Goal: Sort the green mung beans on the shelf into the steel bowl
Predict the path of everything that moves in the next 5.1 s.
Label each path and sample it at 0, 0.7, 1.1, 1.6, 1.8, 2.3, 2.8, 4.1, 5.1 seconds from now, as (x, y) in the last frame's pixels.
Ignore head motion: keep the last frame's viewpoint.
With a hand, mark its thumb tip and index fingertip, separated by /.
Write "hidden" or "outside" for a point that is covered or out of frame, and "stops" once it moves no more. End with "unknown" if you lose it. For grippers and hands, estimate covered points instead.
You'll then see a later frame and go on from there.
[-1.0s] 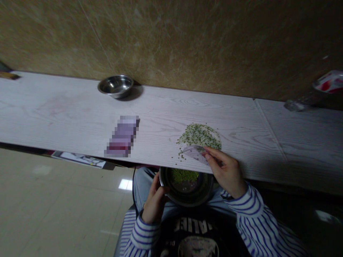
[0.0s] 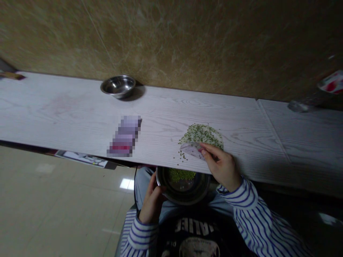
steel bowl with green mung beans: (183, 183) (187, 183) (187, 184) (188, 184) (184, 183) (182, 183) (189, 187) (195, 189) (200, 190)
clear plastic protractor: (193, 150) (211, 159) (201, 157) (196, 156) (189, 153) (181, 160) (203, 156) (208, 145) (233, 141)
left hand: (165, 185)/(162, 168) (169, 184)/(165, 168) (170, 184)/(166, 166) (170, 185)/(165, 167) (167, 184)/(163, 168) (164, 185)/(160, 169) (170, 188)/(166, 171) (178, 185)/(171, 170) (182, 185)/(176, 170)
right hand: (204, 151)/(198, 145) (223, 163)/(218, 156) (214, 161)/(209, 153) (207, 160)/(203, 152) (200, 155)/(195, 147) (192, 159)/(185, 154) (214, 158)/(209, 151) (218, 143)/(211, 140) (239, 141)/(236, 137)

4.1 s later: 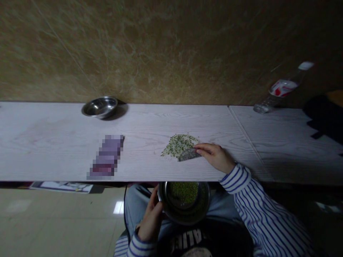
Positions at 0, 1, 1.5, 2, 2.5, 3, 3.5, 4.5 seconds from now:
clear plastic protractor: (189, 153) (211, 146) (208, 155) (213, 159) (212, 164) (211, 169) (208, 171) (205, 175)
right hand: (197, 150)/(191, 148) (215, 146)/(213, 142) (215, 156)/(212, 151) (221, 160)/(218, 155) (221, 165)/(218, 160) (222, 171)/(219, 166) (219, 173)/(215, 168) (216, 176)/(211, 171)

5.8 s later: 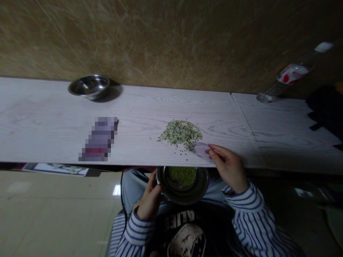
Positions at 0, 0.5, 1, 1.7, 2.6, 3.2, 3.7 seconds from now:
clear plastic protractor: (201, 150) (192, 149) (190, 142) (187, 144) (187, 147) (194, 148) (185, 151)
left hand: (165, 184)/(161, 169) (162, 183)/(158, 169) stops
right hand: (210, 151)/(206, 147) (202, 149)/(198, 144) (199, 144)/(195, 139) (198, 145)/(194, 139) (198, 146)/(192, 141) (203, 149)/(199, 144) (195, 153)/(192, 147)

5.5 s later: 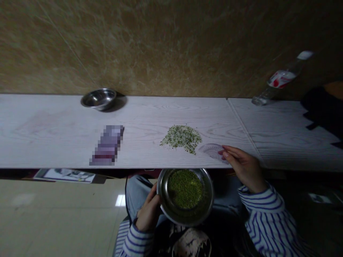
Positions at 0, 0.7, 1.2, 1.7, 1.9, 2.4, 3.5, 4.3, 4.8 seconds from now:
steel bowl with green mung beans: (185, 195) (184, 189) stops
clear plastic protractor: (213, 151) (194, 146) (188, 137) (199, 128) (197, 131) (195, 137) (188, 145) (193, 146) (190, 152)
left hand: (163, 194)/(163, 180) (167, 188)/(165, 176) stops
right hand: (222, 153)/(220, 148) (201, 141)/(195, 140) (194, 133)/(189, 131) (203, 127)/(204, 126) (200, 130)/(201, 129) (197, 137)/(197, 134) (195, 146)/(193, 142) (201, 145)/(198, 142) (201, 150)/(196, 147)

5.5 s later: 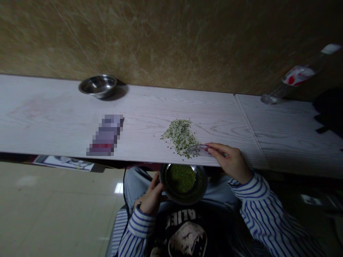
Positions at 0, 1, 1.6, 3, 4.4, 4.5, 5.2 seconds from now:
clear plastic protractor: (197, 150) (199, 152) (195, 153) (195, 154) (190, 150) (190, 149) (191, 147)
right hand: (208, 149)/(202, 146) (211, 152)/(205, 148) (208, 153)/(203, 148) (206, 155)/(201, 150) (201, 149)/(196, 145) (202, 148)/(196, 144) (202, 146)/(197, 142)

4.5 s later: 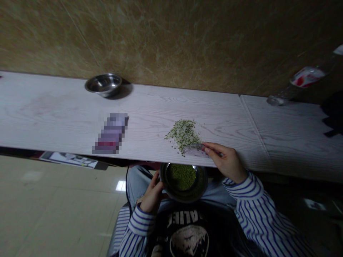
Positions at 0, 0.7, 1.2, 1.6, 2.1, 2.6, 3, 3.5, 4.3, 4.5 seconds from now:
clear plastic protractor: (194, 150) (195, 147) (195, 150) (193, 150) (194, 150) (191, 147) (189, 147) (194, 142) (189, 148) (192, 147)
right hand: (206, 149)/(200, 145) (207, 147)/(201, 142) (206, 149)/(201, 145) (205, 149)/(199, 145) (204, 149)/(198, 145) (202, 146)/(197, 142) (200, 147)/(194, 143) (203, 141)/(198, 137) (200, 146)/(195, 142) (204, 146)/(199, 142)

